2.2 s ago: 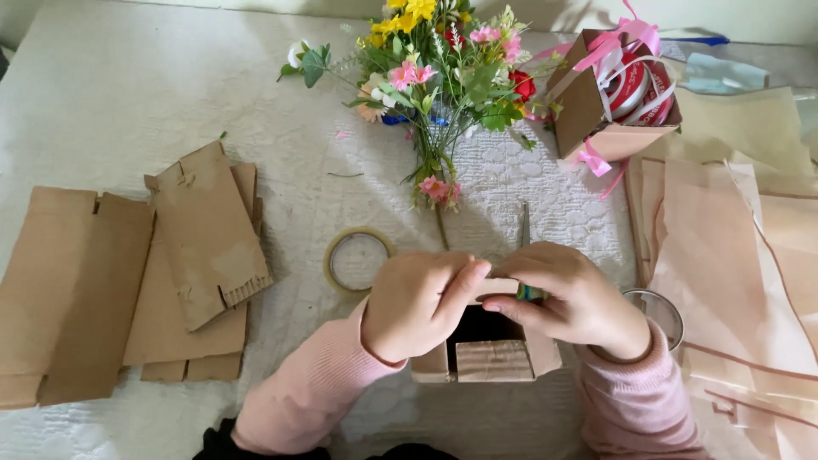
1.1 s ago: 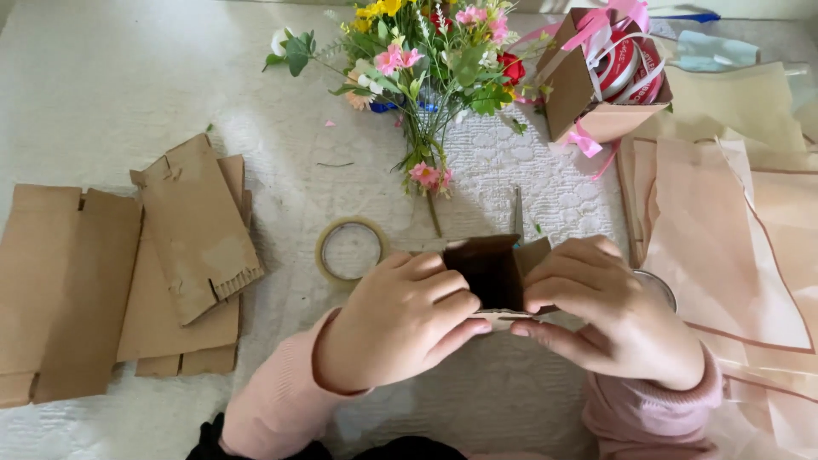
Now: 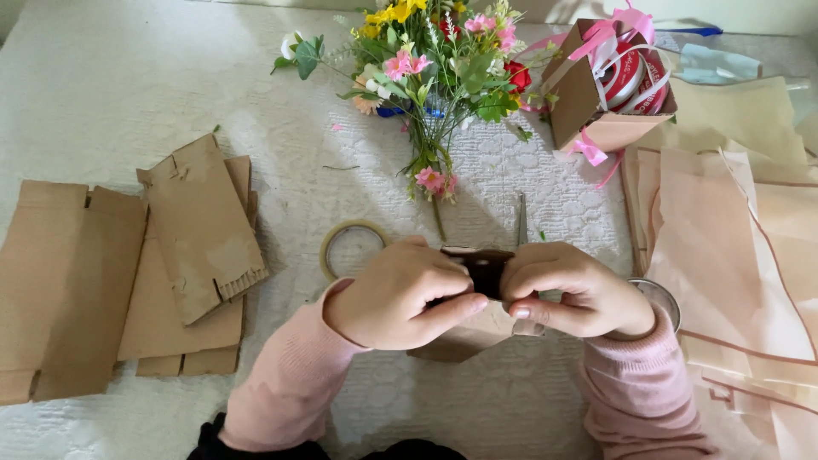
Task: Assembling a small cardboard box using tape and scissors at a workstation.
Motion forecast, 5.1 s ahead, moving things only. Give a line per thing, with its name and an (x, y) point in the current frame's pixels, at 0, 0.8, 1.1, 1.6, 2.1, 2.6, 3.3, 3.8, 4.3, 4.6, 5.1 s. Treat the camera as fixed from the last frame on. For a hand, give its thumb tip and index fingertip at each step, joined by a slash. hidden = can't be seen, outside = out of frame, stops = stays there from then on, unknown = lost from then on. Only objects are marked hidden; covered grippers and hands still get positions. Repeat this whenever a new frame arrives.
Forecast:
left hand: (483, 305)/(454, 317) (481, 266)/(445, 303) (506, 303)/(461, 297) (506, 317)/(473, 304) (507, 311)/(470, 295) (494, 280)/(470, 292) (482, 353)/(496, 299) (505, 343)/(473, 319) (503, 288)/(483, 311) (476, 267)/(473, 303) (495, 300)/(472, 318)
right hand: (508, 313)/(506, 323) (499, 335)/(511, 302) (505, 320)/(520, 299) (512, 315)/(521, 306) (502, 305)/(517, 297) (493, 295)/(515, 292) (520, 290)/(536, 312) (523, 299)/(520, 306) (535, 286)/(523, 306) (530, 276)/(532, 296) (527, 308)/(527, 300)

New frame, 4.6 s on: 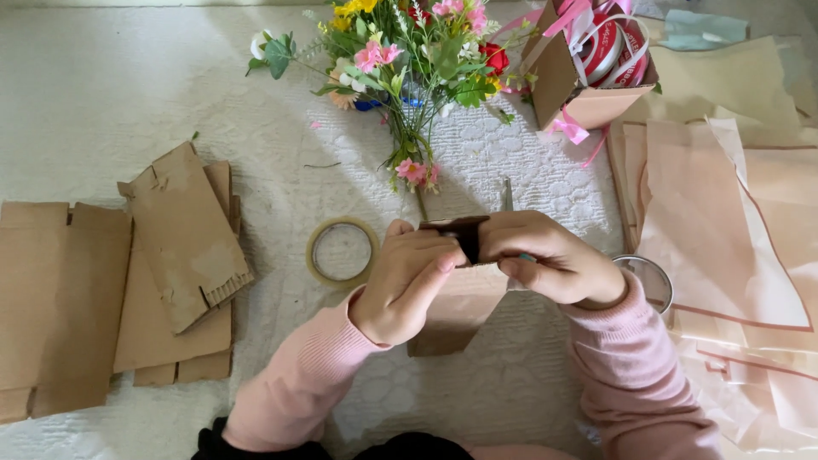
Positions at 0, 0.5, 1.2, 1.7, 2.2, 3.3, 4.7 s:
small cardboard box with open flaps: (463, 284) (471, 288) (459, 254) (464, 238) (462, 240) (465, 251) (462, 255)
left hand: (446, 256)/(449, 292) (466, 288)/(449, 307) (465, 273)/(449, 277) (466, 256)/(452, 264) (463, 250)/(454, 262) (474, 266)/(451, 276) (463, 243)/(471, 244)
right hand: (500, 262)/(507, 281) (504, 293)/(505, 285) (510, 272)/(502, 262) (506, 250)/(500, 247) (494, 257)/(488, 239) (500, 274)/(495, 249) (492, 281)/(488, 268)

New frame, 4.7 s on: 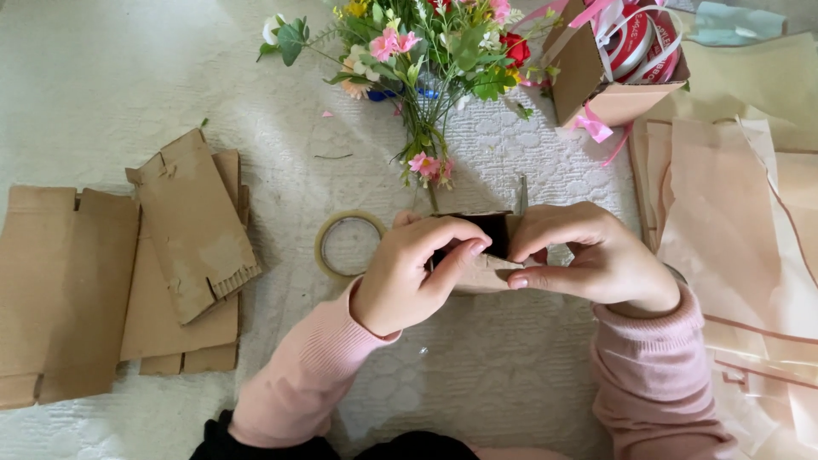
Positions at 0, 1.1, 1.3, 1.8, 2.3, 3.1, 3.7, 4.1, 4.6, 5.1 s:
small cardboard box with open flaps: (479, 256) (483, 244) (483, 246) (476, 253) (475, 249) (494, 304) (472, 327) (471, 321) (459, 349) (486, 359)
left hand: (481, 243)/(489, 244) (487, 248)/(499, 250) (476, 246)/(495, 239) (459, 266)/(465, 257) (426, 250)/(427, 202) (432, 273)/(438, 240) (458, 258)/(466, 229) (464, 254)/(478, 249) (471, 279)/(480, 274) (487, 288)/(475, 293)
right hand: (509, 283)/(506, 270) (498, 272)/(507, 269) (499, 269)/(508, 266) (499, 287)/(502, 276) (600, 232)/(594, 198) (561, 290)/(534, 233) (507, 261)/(497, 265) (505, 255)/(504, 275) (519, 299)/(532, 313) (495, 302)/(507, 297)

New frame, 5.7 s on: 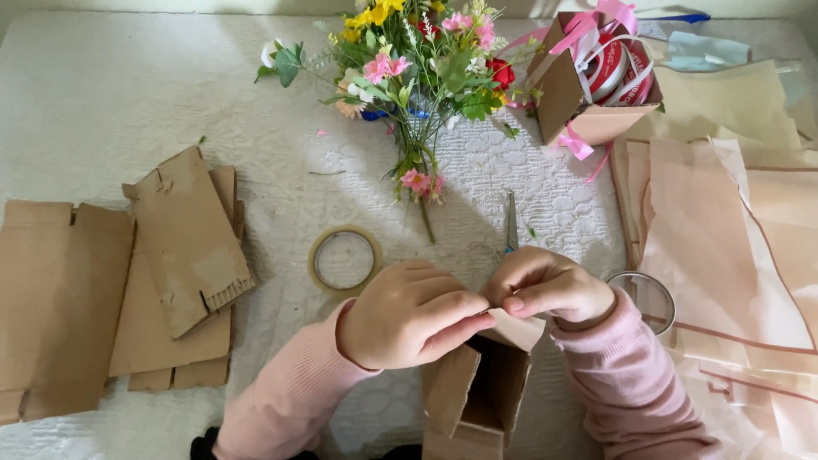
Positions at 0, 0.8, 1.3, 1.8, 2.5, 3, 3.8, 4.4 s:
small cardboard box with open flaps: (478, 381) (489, 363) (489, 359) (485, 355) (492, 332) (492, 329) (489, 339) (489, 329)
left hand: (491, 317)/(489, 311) (480, 288)/(467, 295) (474, 275)/(457, 302) (447, 240)/(452, 286) (462, 273)/(472, 272) (471, 279)/(470, 285) (474, 281)/(457, 297) (467, 288)/(466, 281)
right hand: (507, 311)/(527, 325) (485, 340)/(481, 288) (480, 328)/(470, 284) (482, 325)/(481, 277) (524, 278)/(508, 259) (518, 273)/(498, 273) (496, 297)/(492, 280) (494, 283)/(491, 277)

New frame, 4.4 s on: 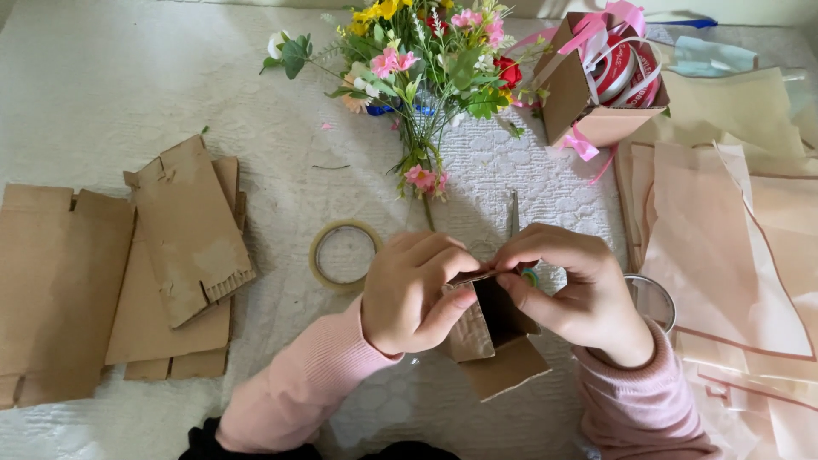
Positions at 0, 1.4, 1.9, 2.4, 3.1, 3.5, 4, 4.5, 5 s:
small cardboard box with open flaps: (492, 326) (485, 305) (503, 290) (516, 303) (538, 319) (479, 304) (463, 274) (445, 295) (453, 330)
blue-handled scissors: (515, 233) (515, 233) (515, 233) (515, 233) (515, 233) (515, 233) (509, 244) (520, 234) (527, 303)
left hand: (471, 284)/(469, 278) (445, 252)/(452, 249) (469, 266)/(482, 239) (489, 291)/(476, 283) (506, 379)/(526, 241) (505, 342)/(482, 245) (458, 242)/(432, 246) (439, 220)/(440, 216) (432, 249)/(433, 248)
right hand: (498, 280)/(495, 274) (505, 252)/(505, 256) (536, 216)/(527, 222) (527, 230)/(521, 229) (512, 233)/(515, 217) (537, 194)/(535, 185) (505, 268)/(491, 242) (531, 267)/(530, 224) (507, 344)/(554, 298)

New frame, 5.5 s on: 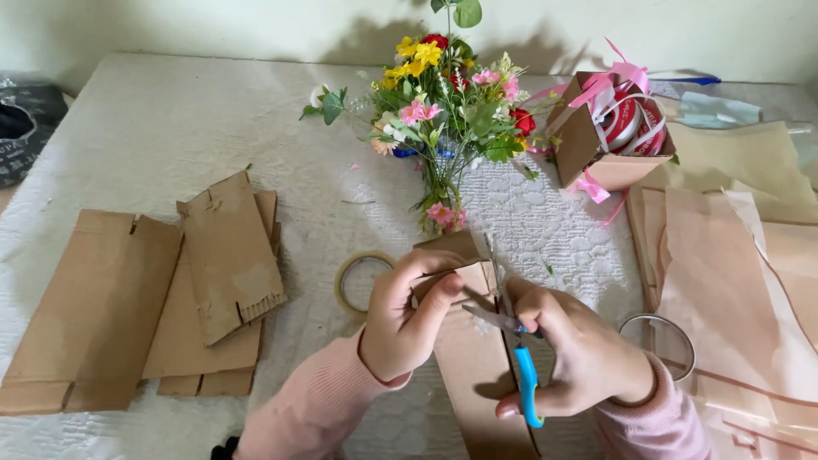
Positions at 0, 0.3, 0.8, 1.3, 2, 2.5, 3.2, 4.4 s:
small cardboard box with open flaps: (473, 348) (476, 334) (484, 343) (476, 345) (477, 332) (486, 337) (484, 331) (496, 302)
left hand: (458, 280)/(465, 272) (456, 281)/(466, 272) (455, 290)/(459, 274) (456, 288)/(462, 276) (458, 287)/(466, 285) (480, 302)/(482, 294) (473, 296)/(476, 289) (492, 377)/(475, 344)
right hand: (500, 414)/(531, 332) (484, 397)/(524, 323) (489, 403)/(530, 342) (481, 404)/(525, 350) (511, 389)/(530, 351) (497, 402)/(540, 348) (501, 383)/(542, 343) (525, 292)/(507, 260)

